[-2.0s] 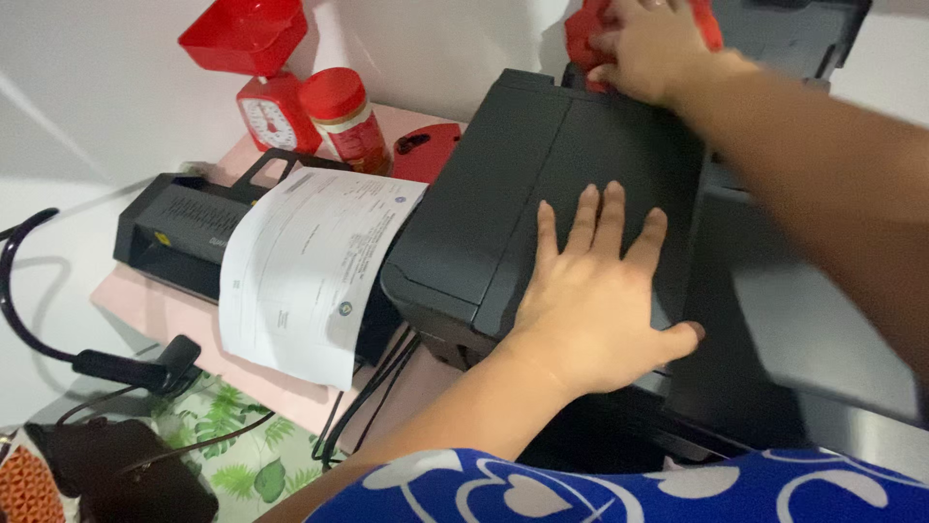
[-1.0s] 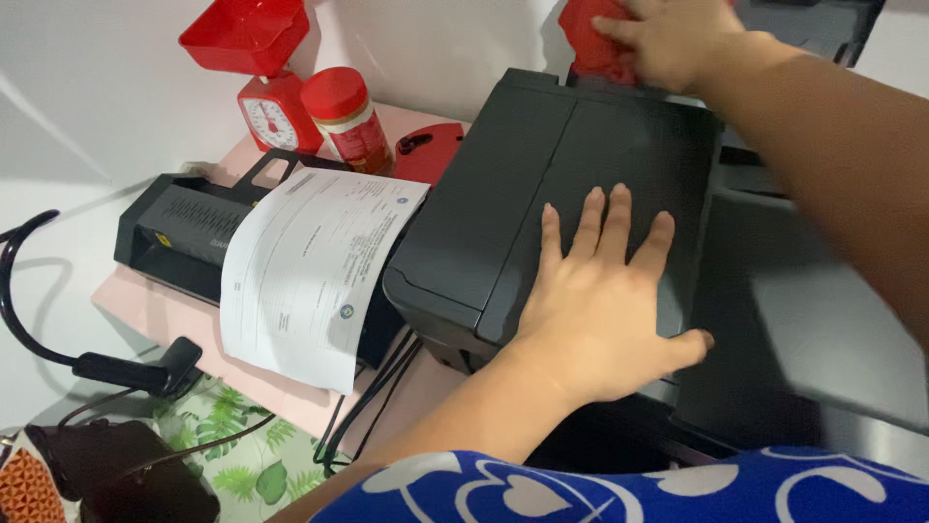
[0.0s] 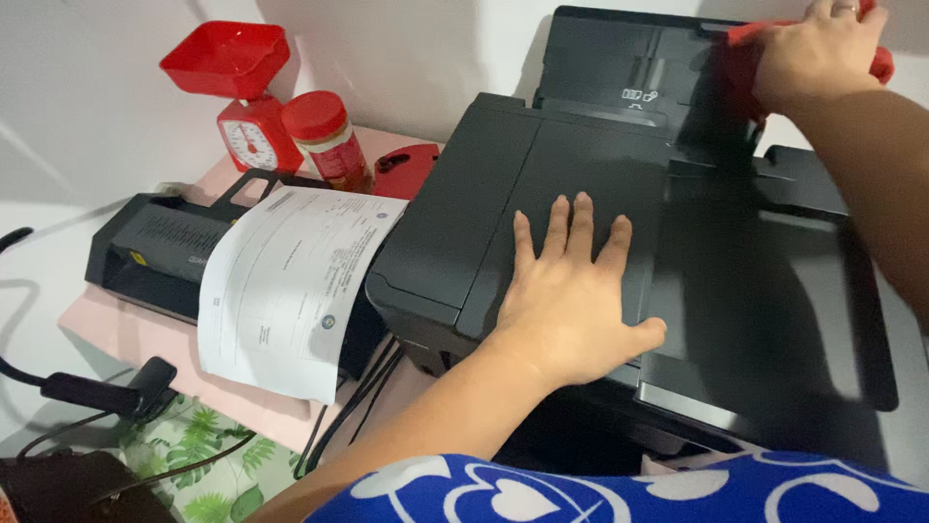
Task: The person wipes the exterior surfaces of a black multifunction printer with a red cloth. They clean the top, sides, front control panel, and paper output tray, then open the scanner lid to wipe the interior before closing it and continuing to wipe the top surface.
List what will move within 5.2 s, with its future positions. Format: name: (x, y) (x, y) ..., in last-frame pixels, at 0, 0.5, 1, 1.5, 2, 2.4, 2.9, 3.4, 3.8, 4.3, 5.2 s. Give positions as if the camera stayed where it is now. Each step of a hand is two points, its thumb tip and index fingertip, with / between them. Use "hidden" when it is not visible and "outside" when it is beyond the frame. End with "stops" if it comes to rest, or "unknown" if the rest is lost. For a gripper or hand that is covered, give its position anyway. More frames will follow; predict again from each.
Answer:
red cloth: (769, 61) (732, 69) (822, 18) (734, 87) (699, 95) (764, 78) (697, 103) (713, 107) (676, 74) (625, 109) (583, 112)
right hand: (774, 75)/(786, 36) (748, 78)/(748, 46) (771, 79)/(770, 41) (741, 118)/(731, 78) (708, 104)/(704, 75) (770, 112)/(750, 57) (722, 139)/(696, 114) (746, 131)/(709, 114) (679, 58)/(678, 35) (620, 87)/(632, 88) (570, 100)/(573, 95)

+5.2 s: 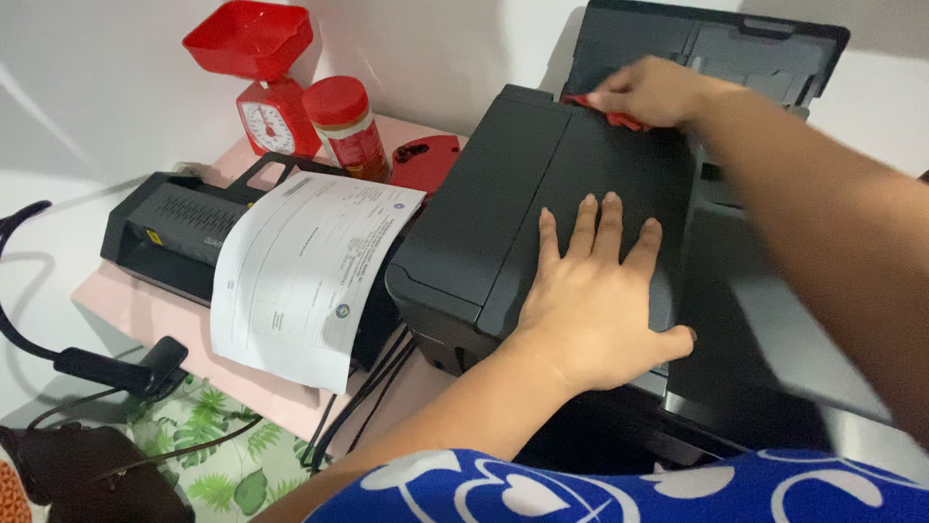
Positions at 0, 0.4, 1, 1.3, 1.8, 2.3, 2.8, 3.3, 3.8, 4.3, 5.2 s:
red cloth: (613, 112) (776, 141) (685, 105) (620, 109) (577, 48) (707, 111) (580, 95) (804, 123) (738, 133) (756, 121) (867, 157)
right hand: (600, 99)/(603, 94) (722, 90)/(746, 67) (657, 95)/(646, 69) (602, 95)/(587, 79) (589, 77)/(581, 45) (681, 114)/(656, 113) (613, 101)/(588, 96) (799, 103)/(792, 76) (740, 121)/(698, 127) (728, 134)/(695, 113) (828, 116)/(841, 82)

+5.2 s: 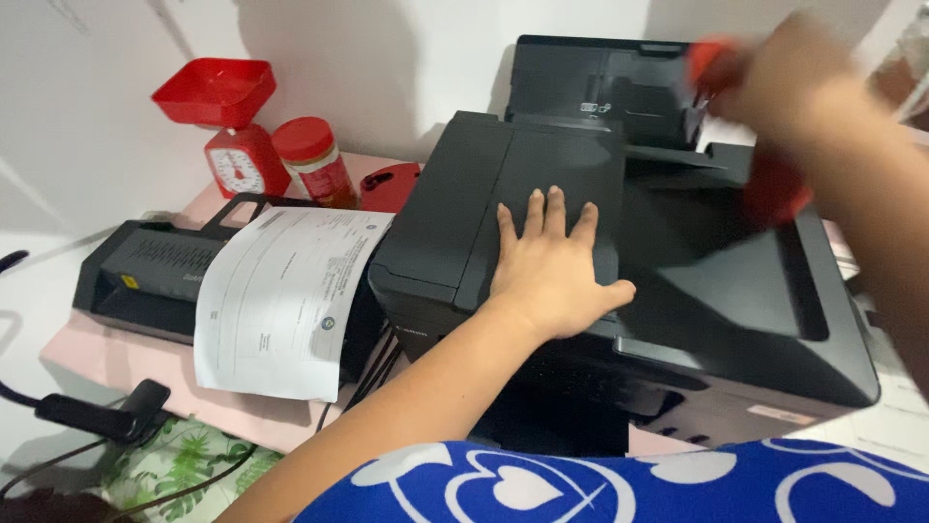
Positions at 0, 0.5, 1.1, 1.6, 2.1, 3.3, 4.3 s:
red cloth: (755, 138) (734, 208) outside (776, 373) (766, 409) (832, 345) hidden
left hand: (628, 291)/(584, 204) (622, 244)/(589, 202) (616, 252)/(586, 215) (613, 251)/(589, 219) (611, 236)/(590, 227) (627, 249)/(593, 232) (629, 281)/(594, 212)
right hand: (720, 108)/(726, 81) (633, 239)/(631, 194) outside (671, 407)/(685, 353) (630, 370)/(658, 326) (888, 391)/(879, 342) unknown

